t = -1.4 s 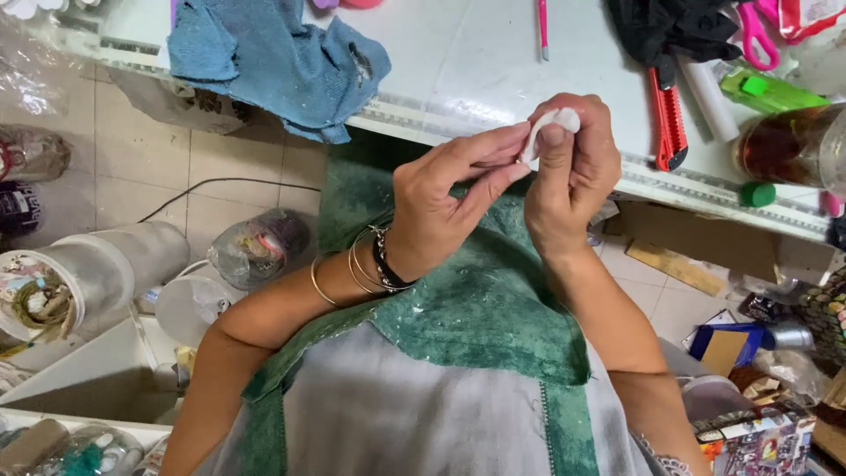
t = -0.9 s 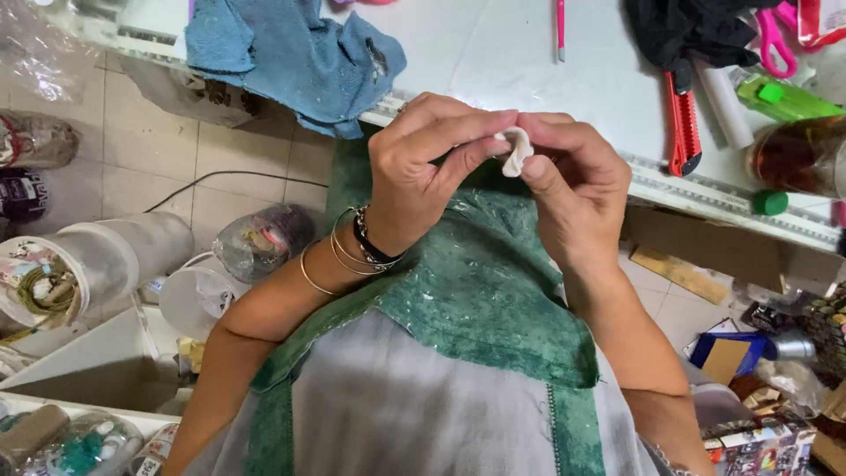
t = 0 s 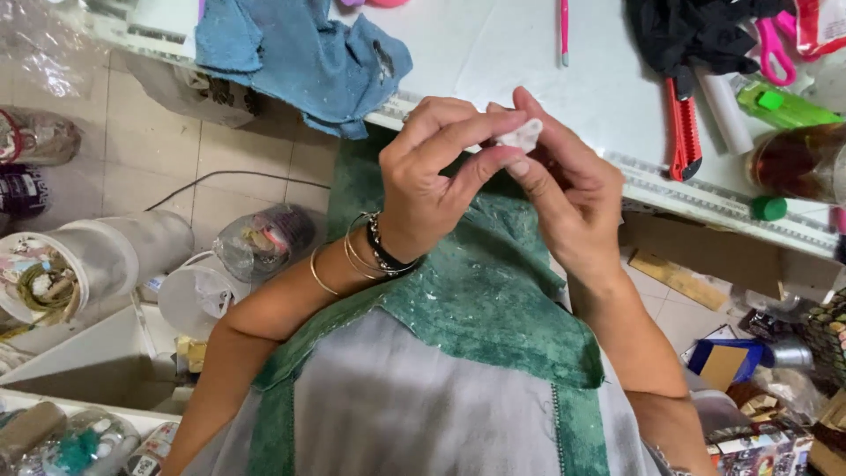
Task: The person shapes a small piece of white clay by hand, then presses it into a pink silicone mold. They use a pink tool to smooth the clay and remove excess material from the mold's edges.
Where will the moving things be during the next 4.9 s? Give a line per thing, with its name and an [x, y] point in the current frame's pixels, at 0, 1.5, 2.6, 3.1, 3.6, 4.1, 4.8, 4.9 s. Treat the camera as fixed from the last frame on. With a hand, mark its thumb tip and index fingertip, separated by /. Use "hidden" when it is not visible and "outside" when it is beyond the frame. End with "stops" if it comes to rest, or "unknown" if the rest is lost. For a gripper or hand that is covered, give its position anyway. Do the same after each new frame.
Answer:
small piece of white clay: [521, 136] [547, 131] [541, 125] [521, 132] [519, 156] [557, 157] [508, 150] [513, 160]
left hand: [515, 149]/[510, 114] [506, 149]/[534, 118] [495, 149]/[515, 123] [501, 149]/[505, 115] [506, 166]/[502, 148] [520, 186]/[534, 151] [490, 146]/[497, 126] [492, 148]/[492, 135]
right hand: [514, 163]/[525, 104] [542, 145]/[528, 130] [536, 132]/[528, 109] [537, 149]/[522, 91] [512, 179]/[531, 113] [559, 182]/[568, 142] [523, 190]/[530, 132] [524, 192]/[523, 137]

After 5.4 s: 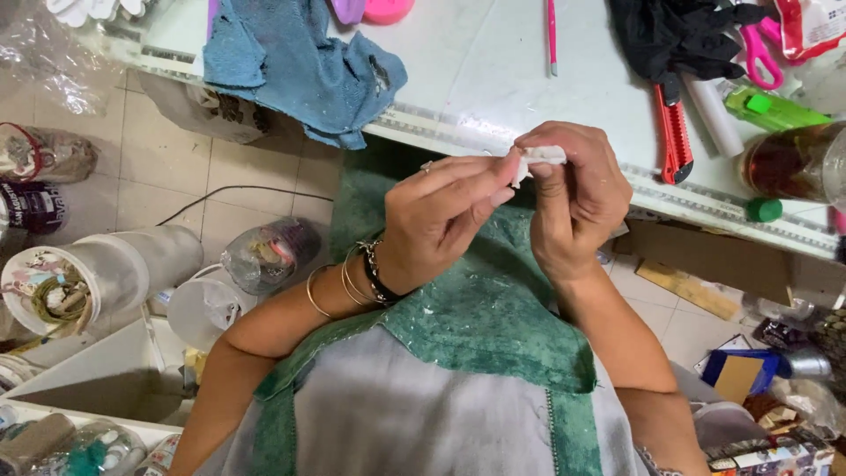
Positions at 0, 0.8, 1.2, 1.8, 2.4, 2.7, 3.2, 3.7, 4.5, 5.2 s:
small piece of white clay: [537, 159] [498, 166] [499, 162] [493, 170] [540, 168] [511, 141] [511, 159] [544, 155] [507, 170] [499, 170]
left hand: [507, 189]/[518, 170] [497, 181]/[505, 144] [483, 163]/[490, 152] [483, 169]/[489, 141] [513, 199]/[522, 170] [488, 156]/[485, 128] [482, 163]/[490, 138] [529, 203]/[515, 170] [474, 162]/[498, 154] [485, 166]/[488, 133]
right hand: [542, 158]/[532, 137] [515, 167]/[502, 123] [499, 194]/[494, 128] [514, 190]/[508, 170] [561, 165]/[529, 153] [515, 176]/[513, 116] [505, 184]/[500, 148] [541, 164]/[519, 164] [491, 179]/[489, 153] [515, 180]/[498, 150]

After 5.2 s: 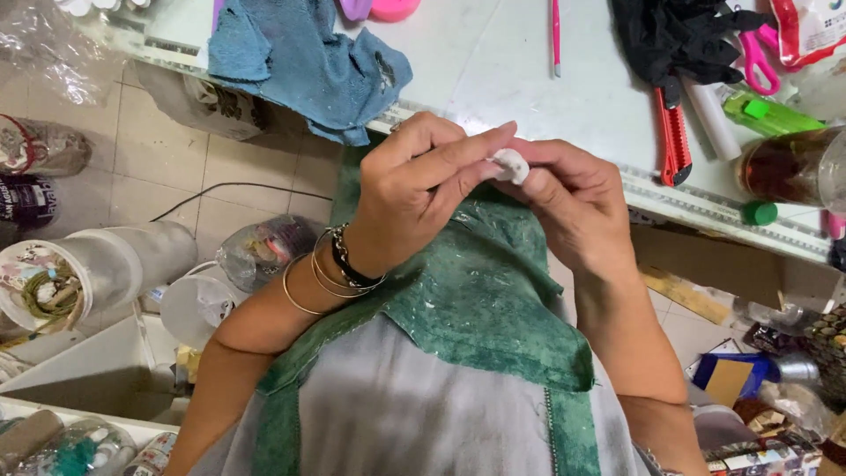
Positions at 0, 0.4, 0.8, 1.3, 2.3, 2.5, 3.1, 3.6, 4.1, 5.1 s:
small piece of white clay: [510, 165] [540, 157] [498, 174] [521, 158] [505, 161] [510, 160] [520, 152] [517, 157] [498, 162] [518, 167]
left hand: [497, 161]/[503, 128] [522, 200]/[524, 159] [475, 157]/[503, 149] [513, 175]/[506, 128] [492, 144]/[497, 136] [490, 153]/[503, 132] [511, 172]/[515, 132] [496, 168]/[517, 139] [485, 162]/[489, 126] [514, 208]/[529, 140]
right hand: [526, 176]/[508, 146] [541, 160]/[520, 148] [546, 171]/[495, 153] [519, 162]/[515, 137] [509, 181]/[509, 149] [509, 184]/[514, 154] [534, 167]/[508, 149] [516, 168]/[507, 159] [545, 174]/[498, 174] [509, 173]/[493, 176]

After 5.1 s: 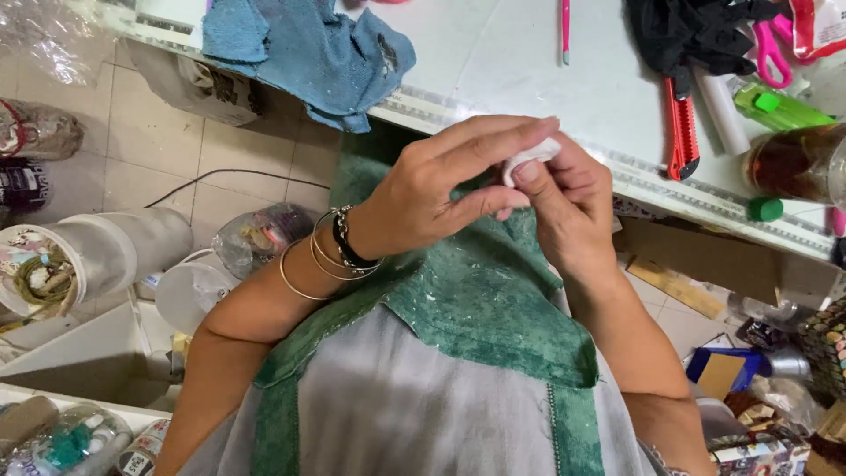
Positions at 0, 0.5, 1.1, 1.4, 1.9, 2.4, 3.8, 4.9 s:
small piece of white clay: [531, 157] [511, 187] [530, 172] [534, 145] [496, 122] [501, 117] [626, 154] [515, 160]
blue cloth rag: [309, 53] [309, 53] [309, 53] [309, 53] [309, 53] [294, 17] [518, 84] [327, 49]
left hand: [525, 200]/[545, 128] [509, 204]/[522, 173] [468, 194]/[487, 179] [441, 176]/[452, 153] [420, 111]/[426, 106] [370, 42]/[348, 25] [561, 137]/[577, 118] [497, 186]/[515, 145]
right hand: [521, 163]/[503, 166] [513, 201]/[483, 150] [520, 180]/[520, 156] [531, 144]/[537, 124] [494, 135]/[506, 110] [495, 125]/[520, 112] [623, 159]/[644, 138] [523, 174]/[516, 137]

